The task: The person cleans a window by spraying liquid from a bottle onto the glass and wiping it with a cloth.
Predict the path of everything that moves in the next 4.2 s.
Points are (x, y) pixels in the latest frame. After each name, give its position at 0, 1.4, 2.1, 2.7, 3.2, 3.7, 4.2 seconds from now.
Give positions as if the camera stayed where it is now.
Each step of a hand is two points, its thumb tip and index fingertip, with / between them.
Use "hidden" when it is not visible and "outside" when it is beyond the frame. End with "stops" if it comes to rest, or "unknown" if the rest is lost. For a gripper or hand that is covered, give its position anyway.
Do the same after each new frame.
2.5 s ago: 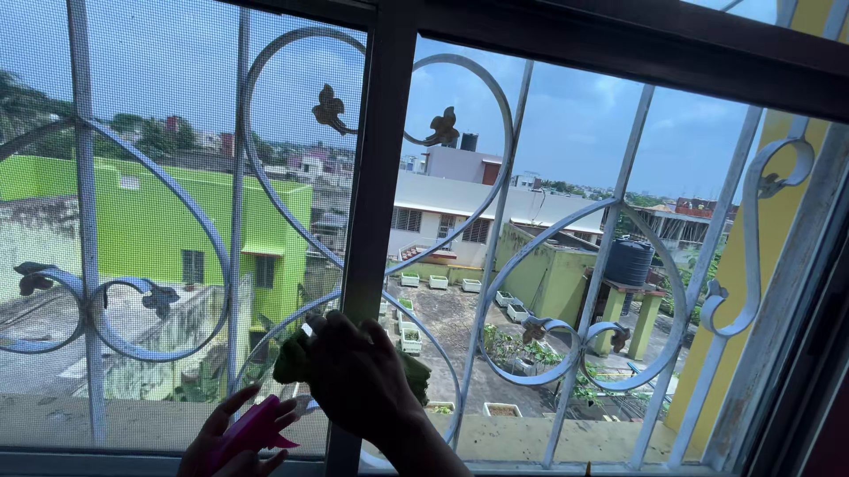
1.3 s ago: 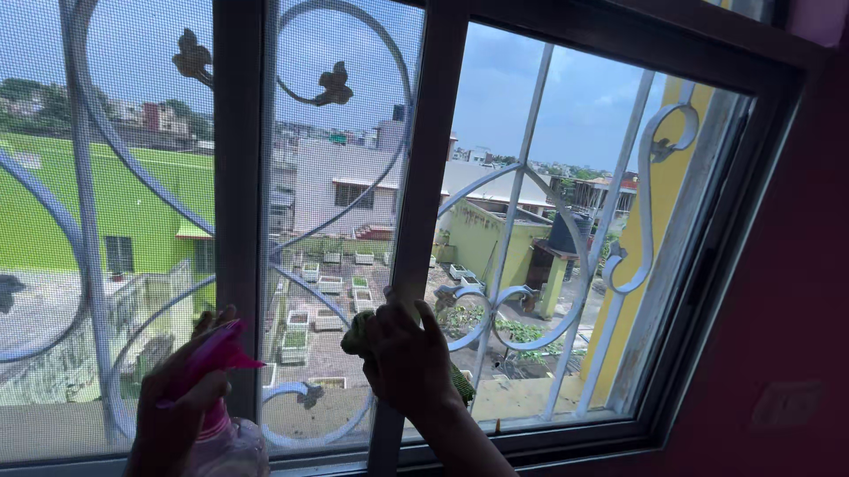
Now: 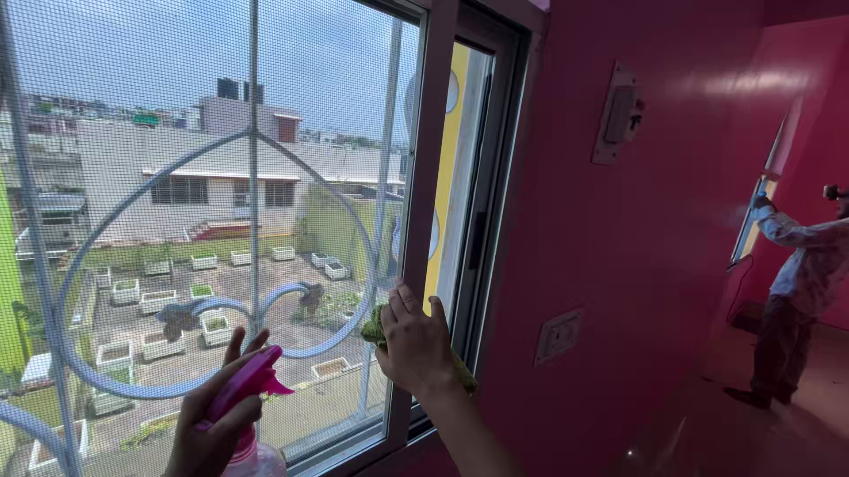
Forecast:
clear spray bottle with pink trigger: (245, 431) (306, 408) outside outside outside outside outside
green cleaning cloth: (398, 338) (408, 347) (54, 392) (72, 387) (33, 312) outside (49, 211)
sliding mesh window screen: (199, 225) (310, 226) (310, 226) (310, 226) (310, 226) hidden hidden
left hand: (256, 402)/(265, 353) (308, 380)/(316, 332) outside outside outside outside outside
right hand: (379, 347)/(389, 307) (391, 329)/(416, 298) (31, 390)/(38, 341) (44, 412)/(53, 370) (67, 288)/(13, 287) outside (17, 208)/outside

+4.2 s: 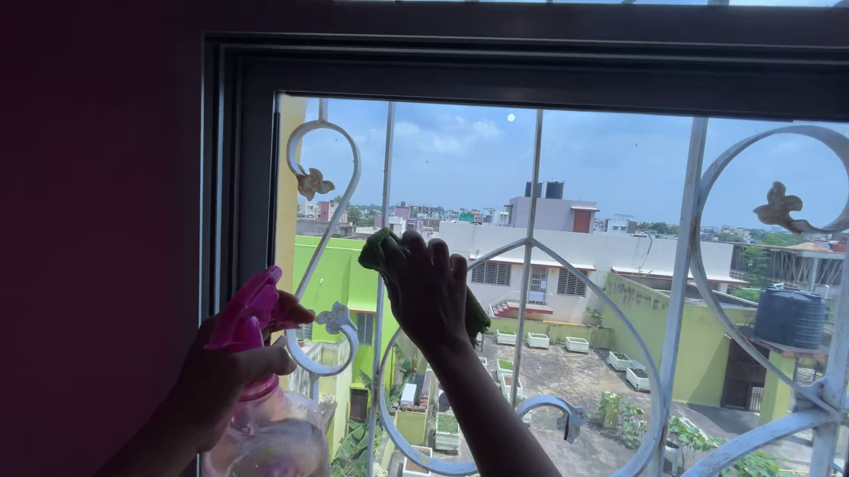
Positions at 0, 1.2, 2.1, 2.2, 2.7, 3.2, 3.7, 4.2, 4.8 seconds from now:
clear spray bottle with pink trigger: (259, 391) (248, 346) (296, 237) (297, 234) (298, 221) (303, 219) (301, 215) (308, 205) (275, 218)
green cleaning cloth: (405, 276) (413, 244) (417, 177) (416, 177) (419, 188) stops
left hand: (291, 361)/(289, 276) (280, 306)/(301, 280) (334, 185)/(350, 145) (334, 182)/(350, 148) (327, 172)/(343, 162) (332, 158)/(339, 139) (330, 153)/(333, 106) (345, 139)/(335, 95) (294, 158)/(312, 114)
right hand: (390, 272)/(387, 237) (399, 238)/(392, 208) (405, 190)/(405, 140) (408, 192)/(406, 143) (407, 202)/(406, 157) stops

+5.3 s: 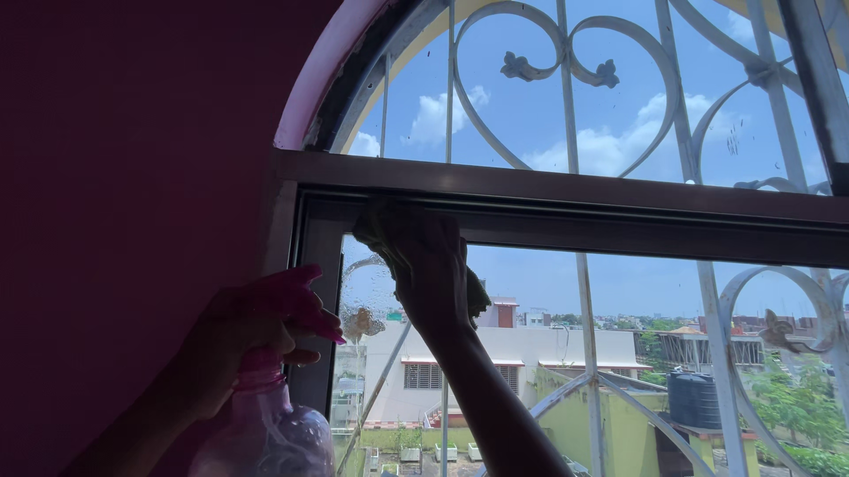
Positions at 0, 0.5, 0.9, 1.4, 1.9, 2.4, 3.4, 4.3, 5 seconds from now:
clear spray bottle with pink trigger: (265, 394) (270, 379) (273, 380) (280, 384) (263, 387) (270, 384) (254, 402) (254, 414) (246, 440)
green cleaning cloth: (402, 249) (399, 261) (394, 305) (397, 258) (381, 300) (386, 251) (375, 338) (388, 337) (384, 299)
left hand: (288, 330)/(316, 270) (292, 336)/(318, 283) (292, 342)/(328, 282) (305, 335)/(327, 278) (281, 343)/(314, 277) (296, 341)/(314, 284) (272, 357)/(312, 286) (270, 370)/(308, 297) (266, 374)/(303, 297)
right hand: (384, 248)/(383, 220) (374, 267)/(365, 244) (374, 318)/(365, 292) (381, 261)/(364, 235) (366, 309)/(348, 286) (386, 269)/(367, 235) (348, 346)/(337, 347) (372, 353)/(349, 340) (370, 305)/(350, 284)

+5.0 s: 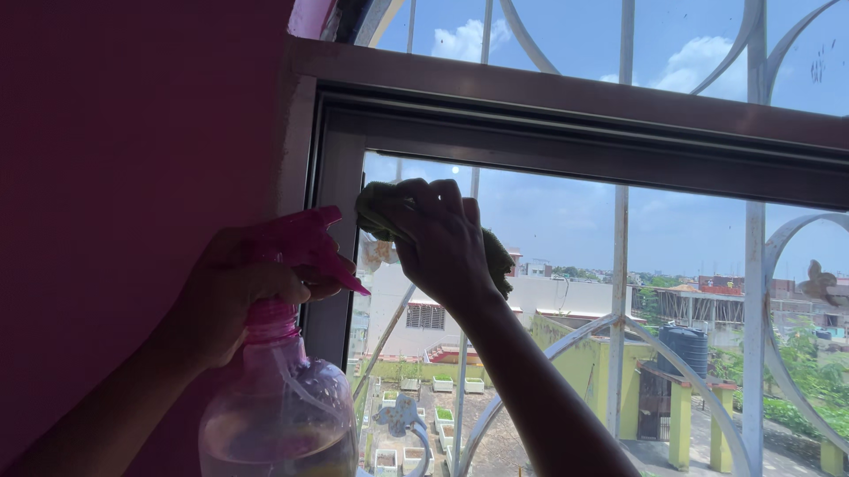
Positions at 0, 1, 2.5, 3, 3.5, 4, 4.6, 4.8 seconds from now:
clear spray bottle with pink trigger: (276, 355) (284, 354) (284, 366) (267, 367) (266, 376) (272, 381) (271, 402) (268, 403)
green cleaning cloth: (414, 228) (426, 199) (427, 197) (403, 276) (419, 246) (406, 264) (403, 326) (421, 248)
left hand: (295, 292)/(332, 217) (306, 299)/(341, 228) (308, 329)/(342, 249) (288, 318)/(322, 246) (293, 330)/(326, 253) (294, 342)/(330, 255) (288, 339)/(323, 265) (292, 337)/(327, 269)
right hand: (398, 233)/(379, 209) (416, 197)/(400, 164) (410, 205)/(400, 167) (389, 301)/(369, 263) (413, 248)/(382, 231) (391, 272)/(378, 246) (387, 327)/(361, 323) (415, 258)/(391, 235)

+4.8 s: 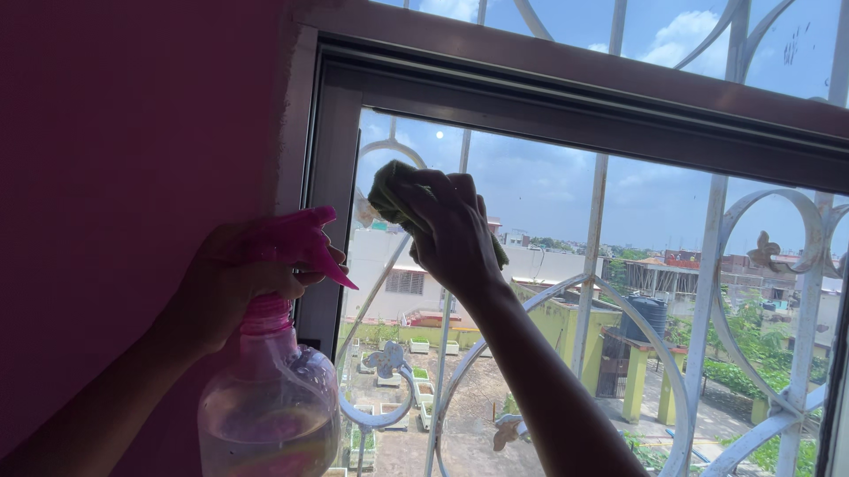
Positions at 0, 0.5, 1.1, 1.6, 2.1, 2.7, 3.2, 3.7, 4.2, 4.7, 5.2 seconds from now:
clear spray bottle with pink trigger: (269, 347) (270, 350) (274, 360) (272, 366) (275, 366) (274, 363) (263, 362) (265, 356) (307, 361) (313, 352) (312, 341)
green cleaning cloth: (418, 207) (399, 281) (418, 234) (396, 282) (408, 265) (398, 291) (395, 310) (398, 302) (403, 350) (404, 357) (401, 357)
left hand: (292, 286)/(326, 222) (290, 294)/(322, 219) (299, 299)/(326, 234) (293, 300)/(329, 229) (298, 307)/(326, 238) (293, 313)/(331, 236) (283, 314)/(321, 239) (283, 322)/(321, 247) (330, 341)/(339, 322) (335, 308)/(345, 309) (337, 283)/(344, 274)
right hand: (411, 216)/(389, 192) (393, 302)/(367, 271) (416, 249)/(391, 218) (391, 301)/(366, 268) (410, 269)/(377, 259) (388, 307)/(369, 279) (388, 314)/(366, 299) (386, 315)/(373, 289) (391, 351)/(382, 351) (390, 361)/(382, 356) (387, 369)/(377, 360)

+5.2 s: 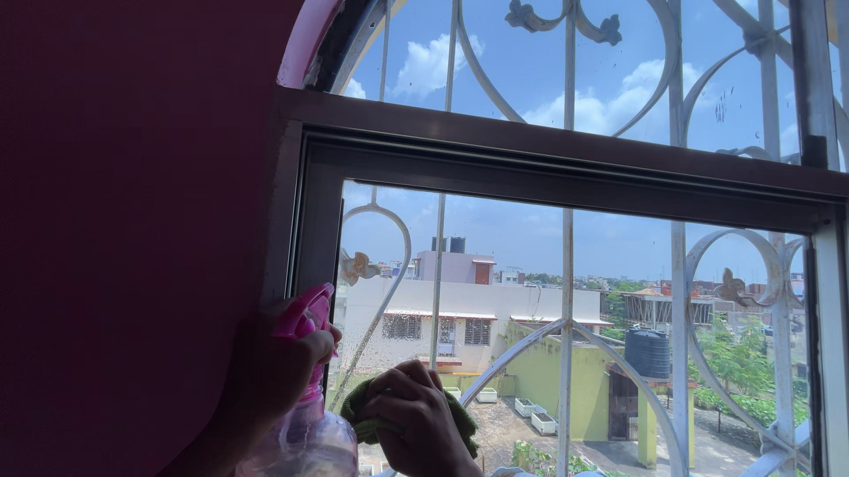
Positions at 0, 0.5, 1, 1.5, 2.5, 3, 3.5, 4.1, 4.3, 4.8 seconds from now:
clear spray bottle with pink trigger: (304, 400) (293, 405) (305, 408) (296, 411) (293, 418) (294, 417) (292, 417) (293, 423) (294, 428) (296, 433)
green cleaning cloth: (391, 411) (392, 410) (404, 262) (393, 328) (389, 327) (389, 381) (387, 291) (395, 366) (406, 322) (402, 365)
left hand: (327, 341)/(334, 331) (315, 359)/(329, 346) (314, 369)/(322, 299) (311, 382)/(319, 319) (312, 390)/(326, 322) (307, 383)/(322, 323) (310, 385)/(324, 320) (310, 391)/(329, 322) (309, 391)/(327, 325) (310, 400)/(331, 330)
right hand: (378, 424)/(368, 416) (375, 416)/(368, 413) (403, 273)/(380, 240) (387, 346)/(366, 320) (379, 343)/(363, 316) (376, 372)/(354, 369) (381, 307)/(361, 274) (371, 370)/(355, 365) (401, 326)/(381, 312) (393, 384)/(374, 355)

